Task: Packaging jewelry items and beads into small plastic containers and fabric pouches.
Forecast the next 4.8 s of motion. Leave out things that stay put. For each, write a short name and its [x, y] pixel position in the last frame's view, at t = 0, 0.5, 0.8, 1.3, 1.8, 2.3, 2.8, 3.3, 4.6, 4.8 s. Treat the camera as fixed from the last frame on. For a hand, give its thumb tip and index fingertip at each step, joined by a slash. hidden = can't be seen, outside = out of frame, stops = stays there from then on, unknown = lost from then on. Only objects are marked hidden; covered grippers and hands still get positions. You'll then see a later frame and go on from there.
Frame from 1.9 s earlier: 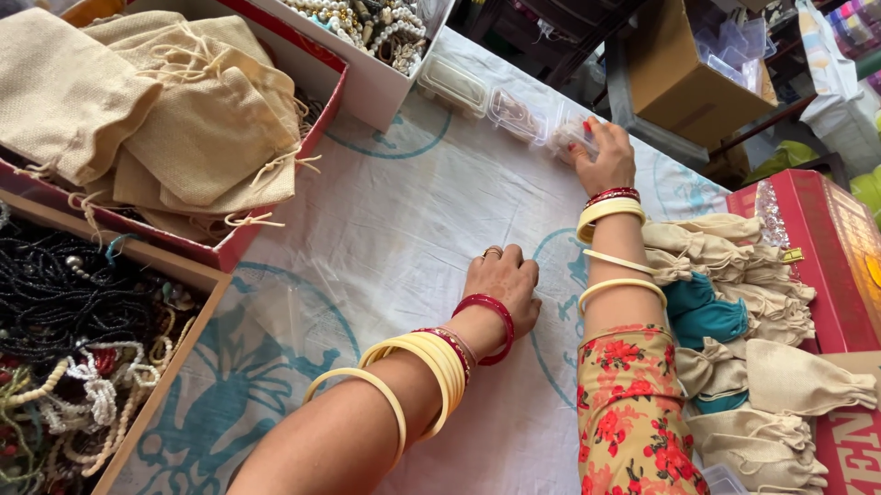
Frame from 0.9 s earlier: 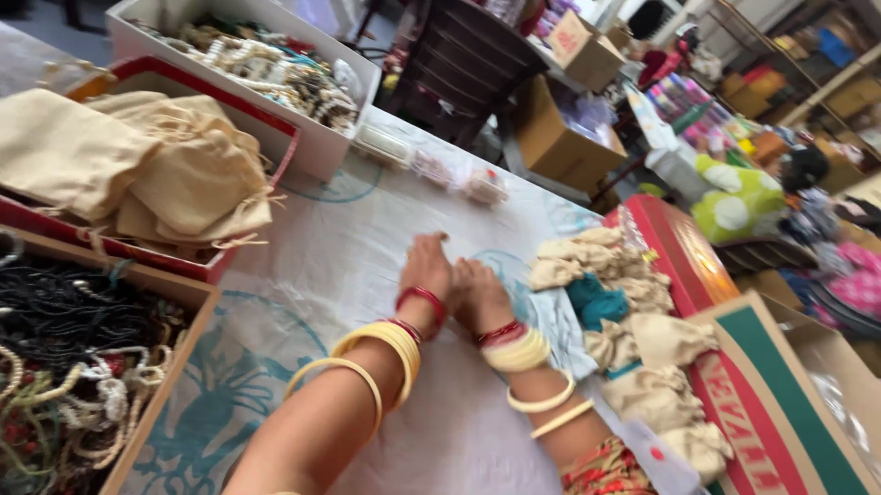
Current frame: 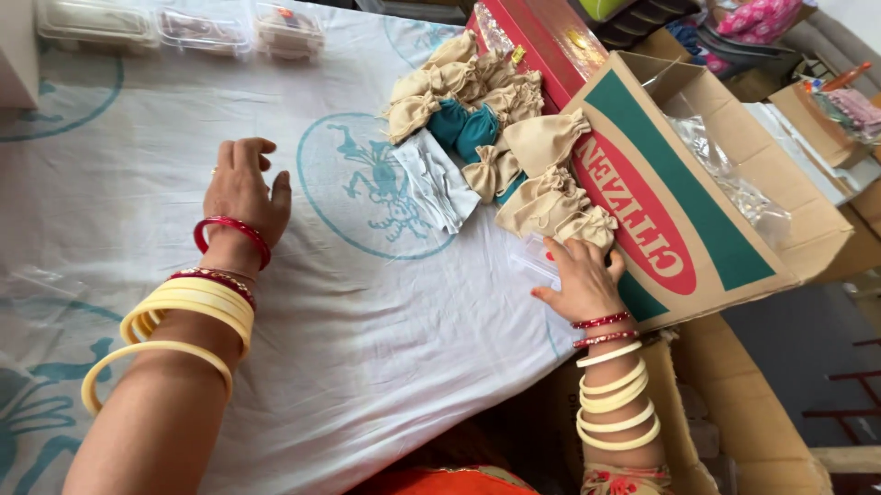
empty clear plastic container with red sticker: [541, 260] [360, 203] [367, 208] [383, 205] [359, 186] [353, 191] [360, 193] [383, 199] [393, 207] [389, 213]
pale blue-white wiping cloth: [434, 182] [434, 182] [434, 182] [434, 182] [427, 182] [435, 182] [448, 137] [382, 202] [378, 237] [393, 230]
left hand: [282, 176]/[266, 148] [336, 177]/[343, 156] [371, 225]/[363, 180] [370, 247]/[368, 171] [357, 233]/[338, 144] [356, 233]/[338, 148] [364, 231]/[334, 144] [375, 246]/[360, 154] [369, 264]/[373, 169] [372, 267]/[375, 169]
right hand: [531, 292]/[548, 236] [366, 239]/[358, 185] [380, 223]/[373, 192] [421, 164]/[427, 146] [443, 189]/[453, 163] [448, 186]/[450, 169] [483, 167]/[471, 160] [399, 204]/[381, 195] [379, 240]/[366, 226] [400, 238]/[380, 231]

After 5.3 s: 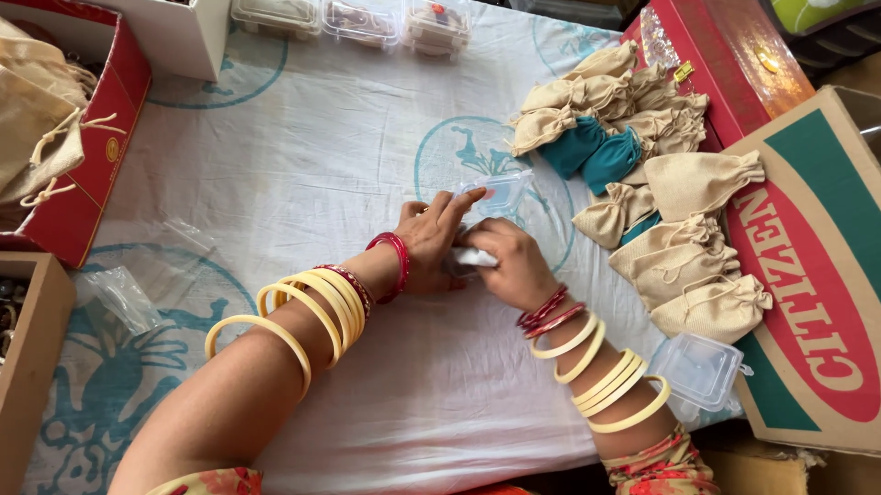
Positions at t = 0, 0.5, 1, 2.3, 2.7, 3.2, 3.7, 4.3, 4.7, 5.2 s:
empty clear plastic container with red sticker: [487, 220] [488, 240] [496, 262] [496, 255] [502, 251] [496, 247] [495, 253] [500, 254] [503, 259] [481, 247]
pale blue-white wiping cloth: [475, 256] [495, 264] [525, 223] [530, 227] [484, 270] [489, 248] [541, 223] [516, 273] [601, 227] [474, 284]
left hand: [459, 285]/[483, 186] [457, 294]/[488, 193] [464, 318]/[484, 194] [467, 312]/[488, 184] [465, 312]/[494, 190] [465, 305]/[489, 188] [462, 306]/[491, 191] [465, 301]/[497, 198] [467, 289]/[493, 231] [464, 296]/[473, 186]
right hand: [478, 256]/[465, 239] [519, 267]/[494, 275] [529, 228]/[524, 206] [525, 233]/[527, 216] [486, 272]/[474, 249] [496, 246]/[494, 220] [528, 236]/[529, 214] [517, 276]/[513, 268] [608, 221]/[609, 212] [457, 297]/[462, 263]

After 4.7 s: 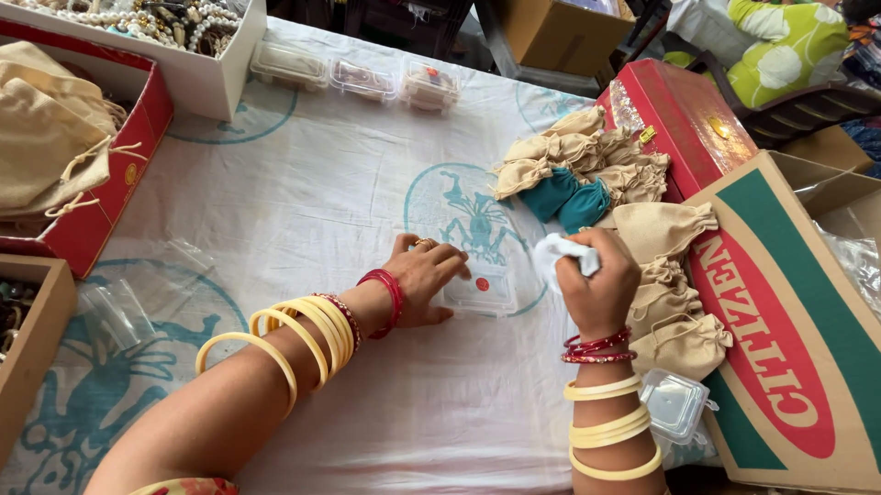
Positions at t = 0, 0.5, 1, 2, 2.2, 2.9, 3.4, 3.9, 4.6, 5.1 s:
empty clear plastic container with red sticker: [479, 287] [459, 276] [458, 281] [463, 283] [474, 278] [471, 267] [475, 267] [477, 265] [471, 278] [478, 279]
pale blue-white wiping cloth: [564, 257] [451, 307] [446, 303] [471, 257] [500, 239] [443, 290] [443, 289] [445, 282] [499, 231] [506, 233]
left hand: [445, 315]/[470, 261] [443, 322]/[453, 220] [447, 314]/[452, 223] [453, 311]/[445, 272] [457, 313]/[442, 276] [441, 305]/[440, 277] [437, 302]/[439, 278] [438, 296]/[441, 271] [453, 313]/[444, 270] [456, 312]/[447, 271]
right hand: [570, 252]/[570, 244] [434, 319]/[440, 287] [455, 300]/[449, 276] [468, 274]/[471, 254] [490, 245]/[498, 232] [453, 290]/[455, 269] [451, 291]/[456, 272] [449, 287]/[454, 270] [490, 236]/[501, 227] [494, 240]/[505, 235]

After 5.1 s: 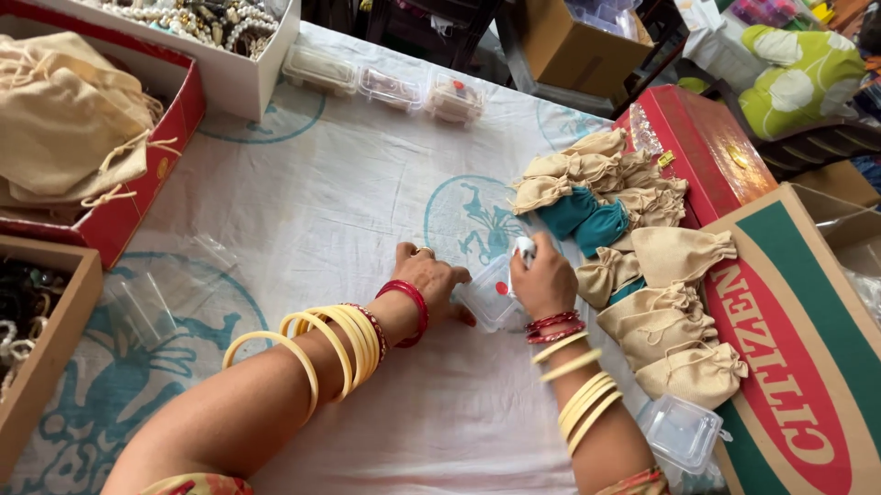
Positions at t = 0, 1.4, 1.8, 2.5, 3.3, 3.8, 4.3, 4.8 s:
empty clear plastic container with red sticker: [496, 293] [501, 271] [500, 279] [509, 282] [498, 277] [486, 293] stops
pale blue-white wiping cloth: [524, 249] [481, 286] [484, 296] [555, 260] [564, 259] [503, 283] [488, 269] [476, 261]
left hand: [473, 325]/[465, 283] [477, 336]/[477, 246] [491, 331]/[475, 238] [491, 331]/[518, 278] [479, 259]/[465, 254] [482, 336]/[479, 235] [482, 347]/[475, 238] [480, 342]/[466, 233]
right hand: [512, 255]/[523, 251] [482, 292]/[492, 273] [488, 300]/[491, 282] [557, 248]/[558, 248] [569, 246]/[570, 235] [504, 293]/[490, 275] [503, 276]/[486, 252] [480, 268]/[479, 252]

